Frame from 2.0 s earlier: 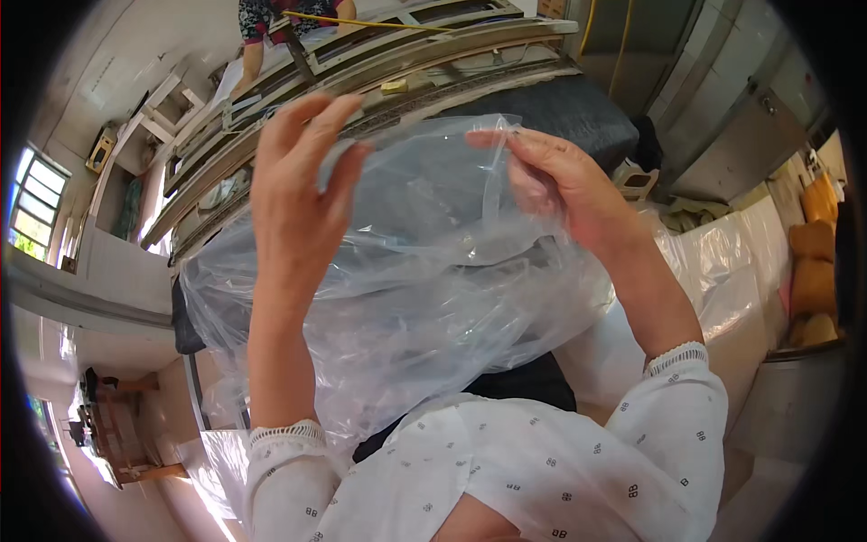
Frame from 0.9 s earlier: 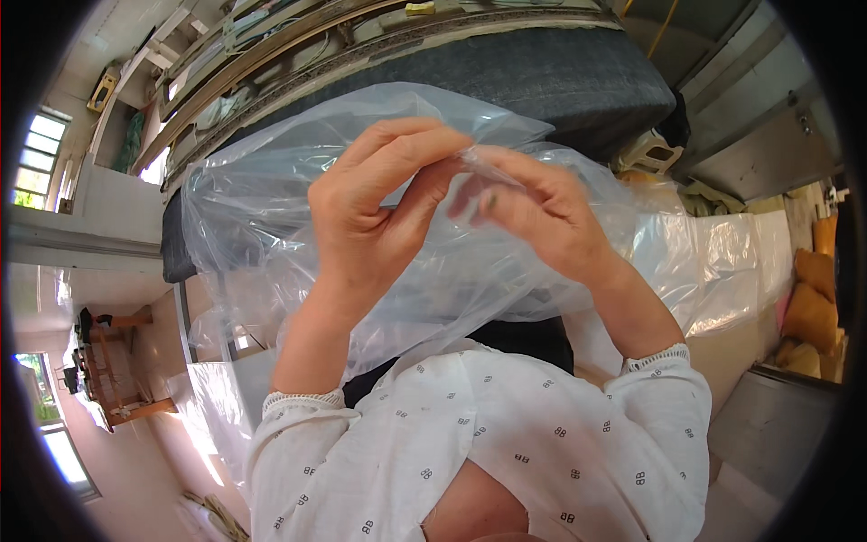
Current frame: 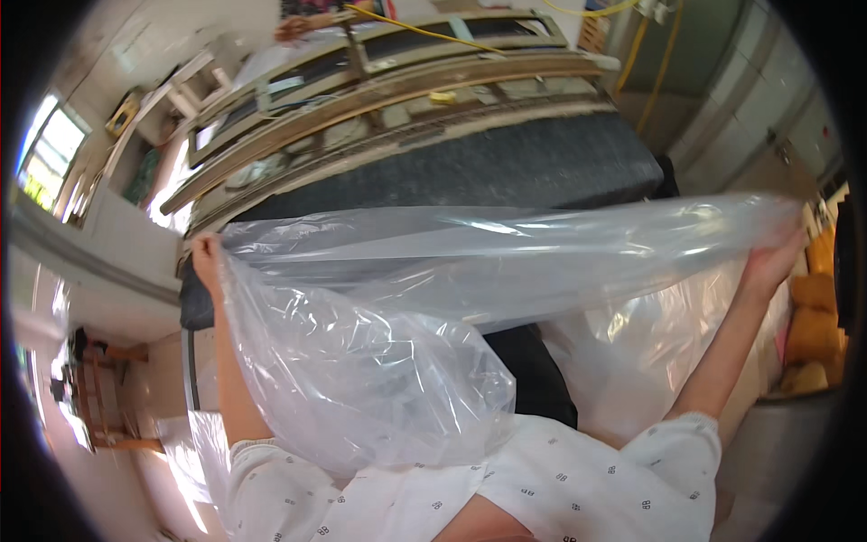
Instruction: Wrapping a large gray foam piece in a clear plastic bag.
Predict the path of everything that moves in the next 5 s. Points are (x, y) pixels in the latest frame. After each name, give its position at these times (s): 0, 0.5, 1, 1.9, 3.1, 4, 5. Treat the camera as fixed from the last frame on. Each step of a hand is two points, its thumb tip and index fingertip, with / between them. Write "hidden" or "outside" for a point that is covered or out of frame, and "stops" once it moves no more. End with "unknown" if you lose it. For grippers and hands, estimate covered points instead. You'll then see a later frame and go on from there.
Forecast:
large clear plastic bag: (427, 305) (464, 267) (438, 266) (360, 302) (390, 263) (459, 264) (405, 316)
left hand: (206, 238)/(208, 239) (175, 323)/(173, 324) (176, 273)/(173, 273) (181, 261)/(178, 262) (189, 254)/(189, 257) (198, 251)/(196, 251) (171, 274)/(167, 274)
right hand: (792, 229)/(784, 204) (657, 151)/(674, 151) (622, 136)/(632, 124) (452, 293)/(422, 279) (392, 382)/(377, 345) (727, 291)/(719, 272) (639, 353)/(635, 340)

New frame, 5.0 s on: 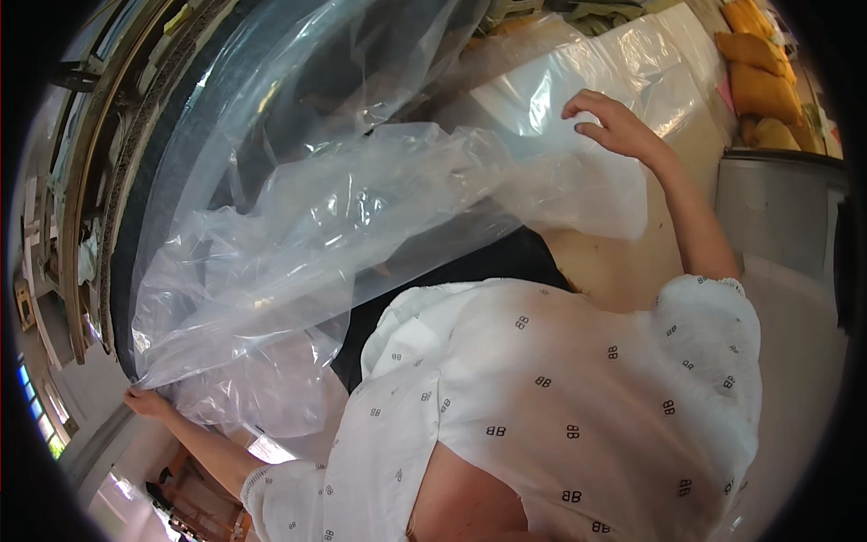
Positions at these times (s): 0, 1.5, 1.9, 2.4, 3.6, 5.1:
large clear plastic bag: (318, 224) (315, 178) (298, 172) (303, 199) (247, 217) (261, 190)
left hand: (129, 385)/(128, 388) (147, 404)/(147, 405) (149, 408)/(149, 409) (157, 451)/(158, 449) (110, 334)/(114, 332) (140, 438)/(144, 438)
right hand: (583, 142)/(571, 128) outside outside outside outside outside

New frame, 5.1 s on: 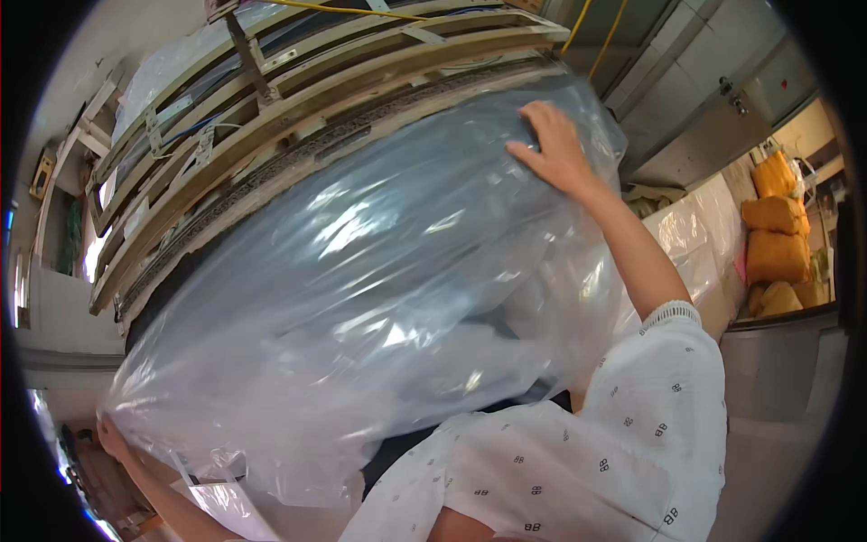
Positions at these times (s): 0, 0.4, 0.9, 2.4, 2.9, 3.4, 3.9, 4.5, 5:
large clear plastic bag: (373, 291) (402, 297) (376, 329) (359, 291) (364, 290) (344, 277) (342, 277) (351, 306) (345, 292)
left hand: (101, 401)/(103, 403) (219, 301)/(215, 287) (204, 405)/(203, 406) (155, 260)/(156, 261) (154, 266)/(152, 282) (160, 270)/(151, 272) (171, 304)/(167, 299) (161, 322)/(151, 314) (247, 498)/(247, 496)
right hand: (525, 130)/(537, 109) (531, 142)/(554, 120) (490, 198)/(481, 153) (465, 77)/(471, 78) (470, 76)/(487, 72) (489, 62)/(499, 72) (579, 159)/(587, 141) (598, 281)/(597, 289) (591, 273)/(587, 275)

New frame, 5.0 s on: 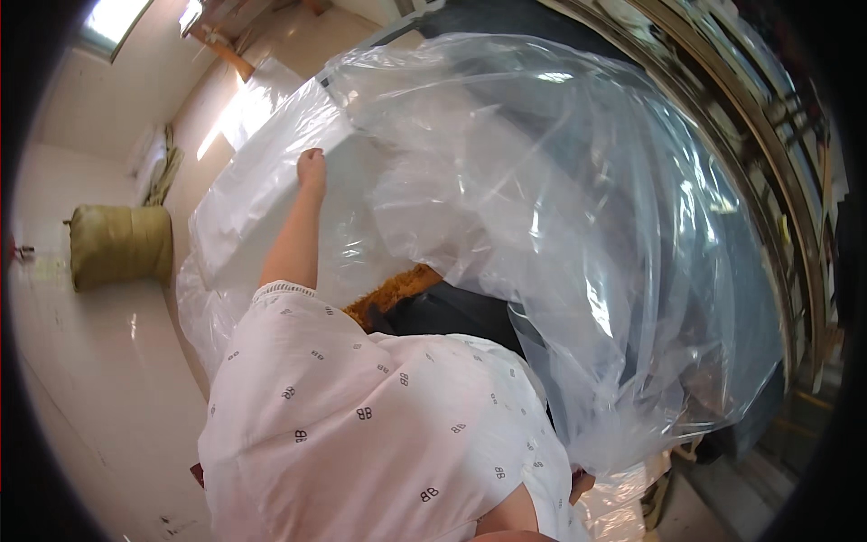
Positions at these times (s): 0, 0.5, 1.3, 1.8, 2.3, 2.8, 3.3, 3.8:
large clear plastic bag: (271, 190) (259, 199) (249, 211) (335, 196) (679, 402) outside outside outside
left hand: (322, 151)/(324, 150) (311, 145)/(305, 151) (436, 387)/(428, 358) (320, 149)/(333, 128) outside outside unknown
right hand: (618, 452)/(614, 449) (736, 453)/(731, 448) (368, 117)/(385, 107) (400, 460)/(358, 418) unknown

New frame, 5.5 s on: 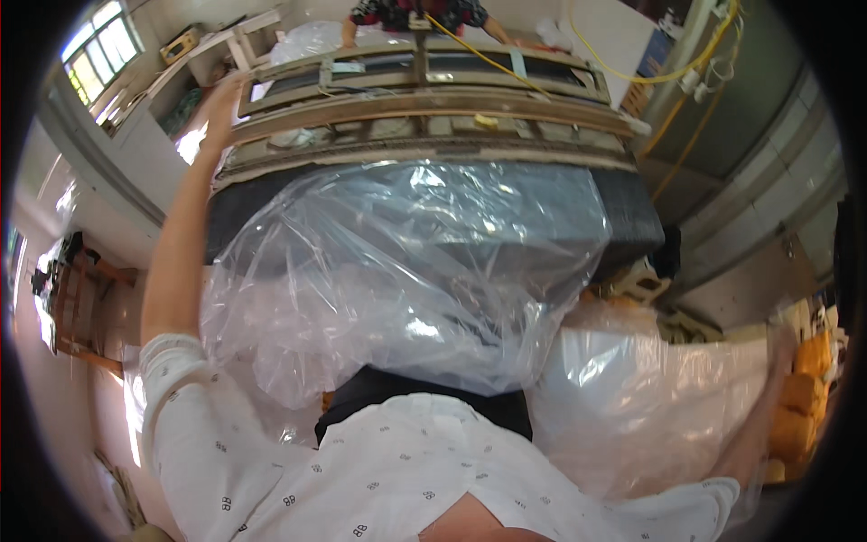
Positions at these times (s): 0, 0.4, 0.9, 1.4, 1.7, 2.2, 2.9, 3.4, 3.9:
large clear plastic bag: (406, 278) (406, 278) (413, 297) (444, 313) (447, 326) (472, 306) (541, 326) (545, 323) (492, 315)
large clear plastic bag: (650, 400) (601, 361) (601, 361) (601, 361) (601, 361) (601, 361) hidden hidden hidden
left hand: (250, 92)/(258, 81) (174, 195)/(179, 196) (228, 345)/(230, 346) (418, 281)/(427, 266) (508, 275)/(522, 262) (514, 197)/(503, 186) (593, 265)/(595, 262) (596, 250)/(599, 244) (560, 195)/(560, 202)
right hand: (783, 317)/(785, 315) (745, 302)/(740, 299) (536, 299)/(534, 307) (528, 388)/(524, 380) (547, 404)/(544, 397) (567, 390)/(567, 387) (640, 252)/(625, 269) (608, 266)/(592, 292) (591, 303)/(587, 303)

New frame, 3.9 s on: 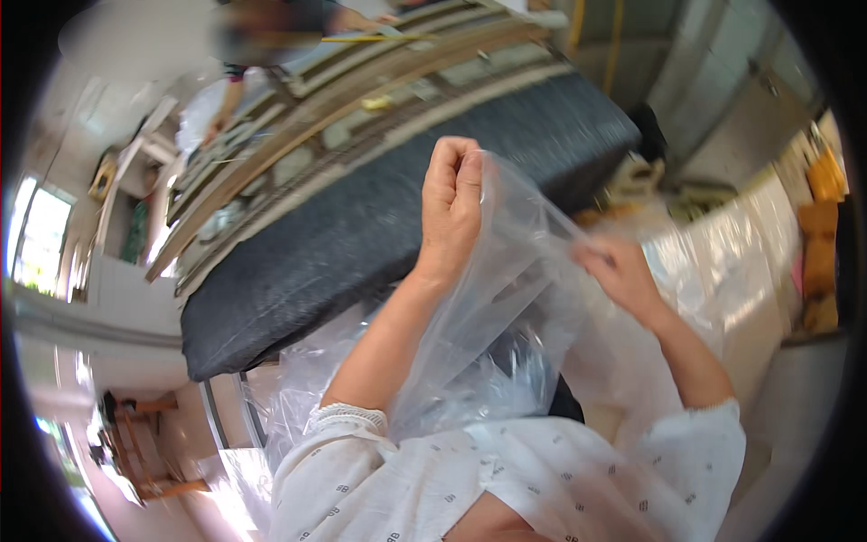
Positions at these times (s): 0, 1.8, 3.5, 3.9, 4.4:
large clear plastic bag: (467, 332) (519, 333) (498, 252) (462, 289) (408, 322)
left hand: (483, 158)/(488, 165) (157, 302)/(155, 304) (181, 336)/(179, 339) (172, 340)/(172, 344) (173, 335)/(173, 337)
right hand: (586, 258)/(582, 256) (800, 252)/(790, 226) (739, 1)/outside (587, 89)/(602, 63) (601, 98)/(608, 85)

